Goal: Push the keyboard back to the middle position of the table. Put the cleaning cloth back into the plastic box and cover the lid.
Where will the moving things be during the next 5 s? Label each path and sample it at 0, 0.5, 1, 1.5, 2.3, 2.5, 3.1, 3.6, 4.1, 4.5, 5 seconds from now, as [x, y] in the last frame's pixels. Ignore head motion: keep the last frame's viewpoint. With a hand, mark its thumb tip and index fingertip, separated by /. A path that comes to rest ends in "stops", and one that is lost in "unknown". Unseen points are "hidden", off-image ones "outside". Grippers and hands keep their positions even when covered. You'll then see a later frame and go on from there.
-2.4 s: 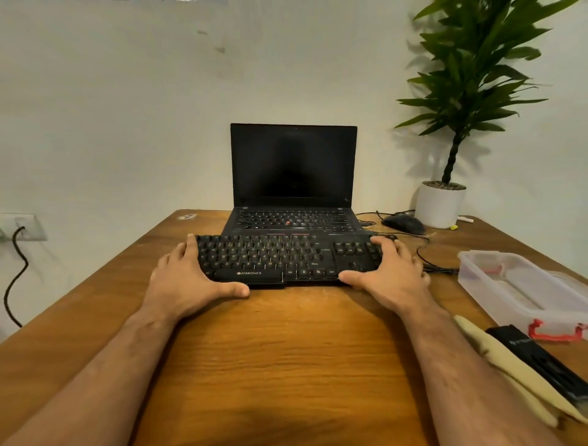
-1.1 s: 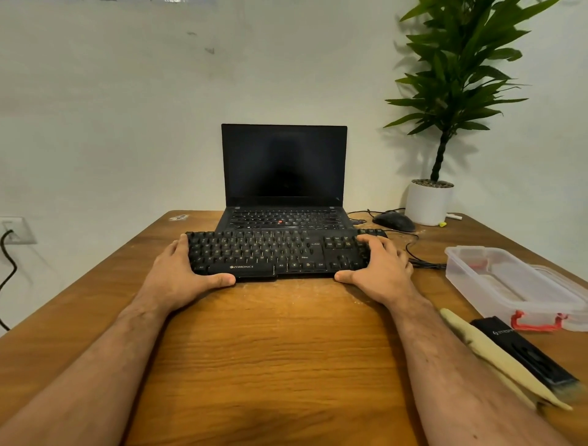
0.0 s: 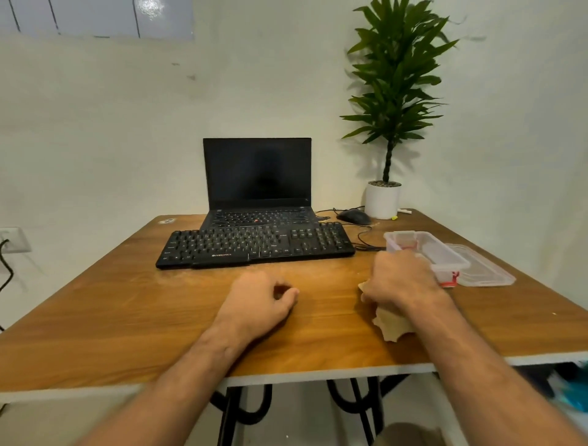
yellow cleaning cloth: [390, 317] [390, 316] [367, 283] [343, 257] [360, 252] [370, 254] [377, 251] [407, 211] [432, 213] [422, 239] [416, 249]
left hand: [300, 288]/[296, 287] [362, 280]/[355, 267] [337, 250]/[337, 226] [344, 217]/[359, 205] [348, 231]/[352, 232] [334, 210]/[328, 232] [367, 220]/[366, 237] [405, 212]/[404, 231] [396, 215]/[384, 209] [405, 244]/[397, 227] [402, 241]/[394, 228]
right hand: [363, 287]/[374, 284] [364, 273]/[362, 271] [346, 257]/[337, 254] [348, 239]/[350, 219] [370, 249]/[362, 242] [364, 243]/[363, 233] [360, 228]/[358, 223] [401, 208]/[407, 201] [438, 213]/[438, 197] [407, 249]/[413, 233] [414, 243]/[413, 244]

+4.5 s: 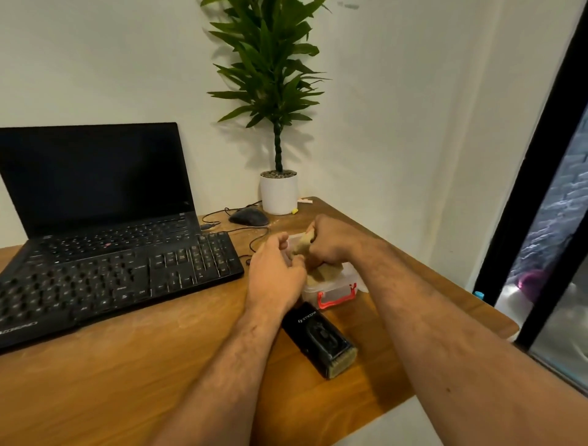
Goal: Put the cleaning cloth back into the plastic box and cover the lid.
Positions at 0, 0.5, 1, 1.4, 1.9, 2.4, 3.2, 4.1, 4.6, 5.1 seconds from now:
yellow cleaning cloth: [312, 256] [305, 270] [301, 270] [316, 309] [316, 309] [316, 309] [316, 309] hidden hidden hidden
black rectangular cleaning kit: [320, 339] [320, 339] [320, 339] [320, 341] [304, 236] [299, 259] stops
clear plastic lid: [360, 279] [360, 279] [360, 279] [360, 279] [360, 279] [360, 279] [366, 253] [316, 253] [314, 265] [316, 262]
left hand: [300, 254]/[289, 232] [295, 252]/[286, 234] [273, 255]/[273, 237] [245, 294]/[249, 266] [244, 300]/[243, 266] [280, 313]/[288, 256] [308, 297]/[297, 261] [300, 288]/[278, 253] [307, 290]/[280, 251] [287, 267]/[284, 270]
right hand: [303, 260]/[309, 236] [311, 249]/[311, 249] [307, 258]/[300, 250] [298, 316]/[306, 298] [296, 261]/[306, 226] [304, 260]/[305, 256] [364, 266]/[376, 258] [347, 246]/[357, 255] [340, 253]/[352, 256] [337, 256]/[341, 260]

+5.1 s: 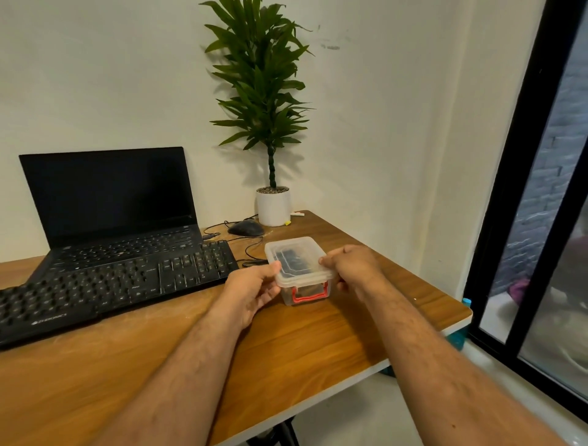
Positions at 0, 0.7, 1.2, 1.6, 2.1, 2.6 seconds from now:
left hand: [277, 266]/[275, 270] [289, 237]/[282, 254] [282, 244]/[283, 240] [295, 259]/[280, 242] [288, 257]/[281, 245] [290, 250]/[279, 243]
right hand: [320, 257]/[324, 261] [325, 258]/[325, 258] [325, 259]/[325, 259] [327, 284]/[313, 265] [317, 291]/[309, 270] [307, 268]/[306, 266]

